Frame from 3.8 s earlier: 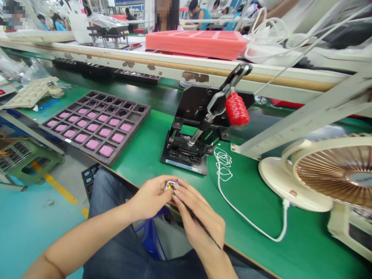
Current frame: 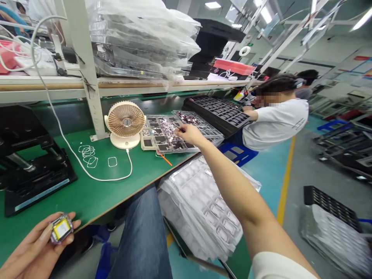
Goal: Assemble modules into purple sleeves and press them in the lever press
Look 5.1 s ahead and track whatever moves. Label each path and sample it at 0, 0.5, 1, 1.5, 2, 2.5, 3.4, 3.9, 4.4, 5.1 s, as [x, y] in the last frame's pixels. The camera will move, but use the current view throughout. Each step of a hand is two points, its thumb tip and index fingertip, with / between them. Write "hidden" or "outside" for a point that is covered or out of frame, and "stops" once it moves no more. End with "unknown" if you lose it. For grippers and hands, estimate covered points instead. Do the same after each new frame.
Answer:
purple watch module with yellow battery: hidden hidden [38, 231] [19, 249] [39, 250] [70, 243] [112, 232] [59, 251] [60, 258] [63, 247]
black tweezers: hidden hidden [97, 213] [57, 257] [65, 251] hidden hidden [86, 268] [96, 258] [86, 269]
purple back cover: hidden hidden hidden hidden hidden [187, 196] [138, 209] [68, 249] [66, 253] [64, 245]
right hand: [174, 132]/[177, 134] [175, 129]/[177, 132] [82, 221]/[82, 218] [41, 252]/[32, 255] [44, 260]/[32, 239] [185, 200]/[183, 204] [144, 211]/[144, 207] [82, 251]/[66, 245] [78, 257]/[68, 253] [78, 251]/[69, 243]

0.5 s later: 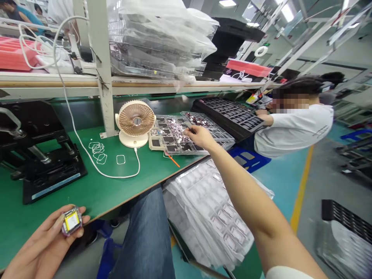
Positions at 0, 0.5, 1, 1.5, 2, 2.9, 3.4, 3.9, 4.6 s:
purple watch module with yellow battery: hidden [53, 221] [36, 235] [53, 239] [81, 235] [121, 229] [70, 242] [71, 248] [73, 238]
black tweezers: hidden [108, 209] [70, 248] [77, 243] hidden hidden [96, 261] [105, 253] [95, 263]
purple back cover: hidden hidden hidden hidden [196, 200] [146, 208] [79, 241] [77, 244] [75, 237]
right hand: [186, 131]/[187, 133] [93, 215]/[93, 212] [55, 241]/[47, 243] [57, 248]/[47, 227] [194, 205]/[191, 208] [152, 211]/[152, 207] [91, 244]/[77, 237] [88, 249]/[79, 244] [87, 244]/[80, 235]

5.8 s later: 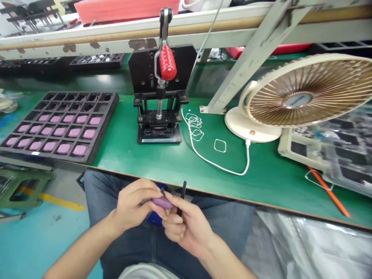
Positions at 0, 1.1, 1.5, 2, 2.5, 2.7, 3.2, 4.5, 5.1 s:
purple watch module with yellow battery: [162, 203] [141, 145] [132, 145] [157, 125] [152, 125] [150, 125] [144, 125] hidden hidden
purple watch module with yellow battery: hidden hidden hidden hidden hidden hidden hidden [127, 164] [147, 183]
black tweezers: [182, 199] [198, 99] [184, 132] [172, 158] [91, 107] [96, 111] outside [187, 181] [177, 208]
purple back cover: [162, 202] [141, 144] [131, 144] [157, 125] [152, 125] [150, 125] [144, 125] hidden hidden
closed purple watch case: hidden [155, 124] [157, 125] [158, 142] [102, 108] stops
press lever with red handle: [167, 63] [167, 63] [167, 63] [167, 63] [167, 63] [167, 63] outside [165, 63] [165, 63]
left hand: [159, 199]/[165, 194] [146, 144]/[149, 142] [136, 145]/[140, 139] [163, 133]/[166, 125] [156, 136]/[163, 127] unknown
right hand: [168, 192]/[165, 212] [172, 69]/[166, 76] [160, 127]/[153, 120] [151, 149]/[149, 135] [94, 110]/[99, 110] [89, 102]/[98, 107] outside [167, 177]/[164, 170] [159, 195]/[148, 190]

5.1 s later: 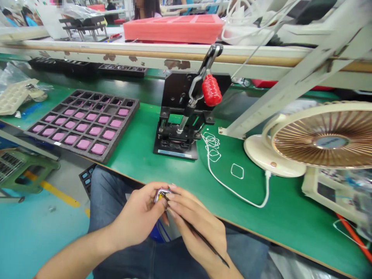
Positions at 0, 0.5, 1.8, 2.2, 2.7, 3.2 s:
purple watch module with yellow battery: [163, 196] [167, 192] hidden [175, 189] stops
black tweezers: [196, 231] [199, 232] [314, 186] [359, 183] [286, 201] [290, 194]
white square liner ring: hidden hidden [268, 177] [307, 208] [281, 196] [281, 196]
right hand: [174, 211]/[168, 205] [177, 210]/[173, 204] [300, 170]/[266, 173] [360, 164]/[297, 172] [279, 201]/[278, 204] [287, 194]/[285, 190]

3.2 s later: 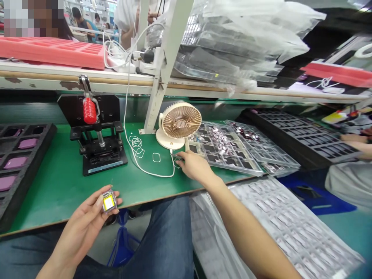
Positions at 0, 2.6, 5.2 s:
purple watch module with yellow battery: [109, 201] [139, 186] hidden
black tweezers: [179, 158] [169, 197] [263, 250]
left hand: [105, 195]/[111, 185] [136, 186]/[136, 180] unknown
right hand: [178, 159]/[177, 157] [150, 201]/[150, 197] [241, 230]/[239, 233]

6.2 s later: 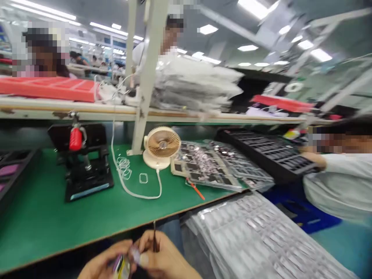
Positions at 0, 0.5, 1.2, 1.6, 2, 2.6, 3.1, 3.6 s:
purple watch module with yellow battery: [121, 267] [99, 245] [97, 247] [105, 239] [114, 253] outside outside outside
black tweezers: [155, 239] [129, 261] [123, 273] [119, 266] outside outside outside [92, 272]
purple back cover: [135, 254] [104, 242] [101, 245] [106, 239] [115, 252] outside outside [65, 278]
left hand: [115, 261]/[126, 238] [102, 259]/[103, 228] [99, 262]/[100, 229] [99, 236]/[103, 224] unknown
right hand: [142, 260]/[142, 250] [107, 256]/[105, 247] [107, 258]/[98, 247] [106, 253]/[107, 230] [102, 272]/[123, 259] outside outside [74, 260]/outside

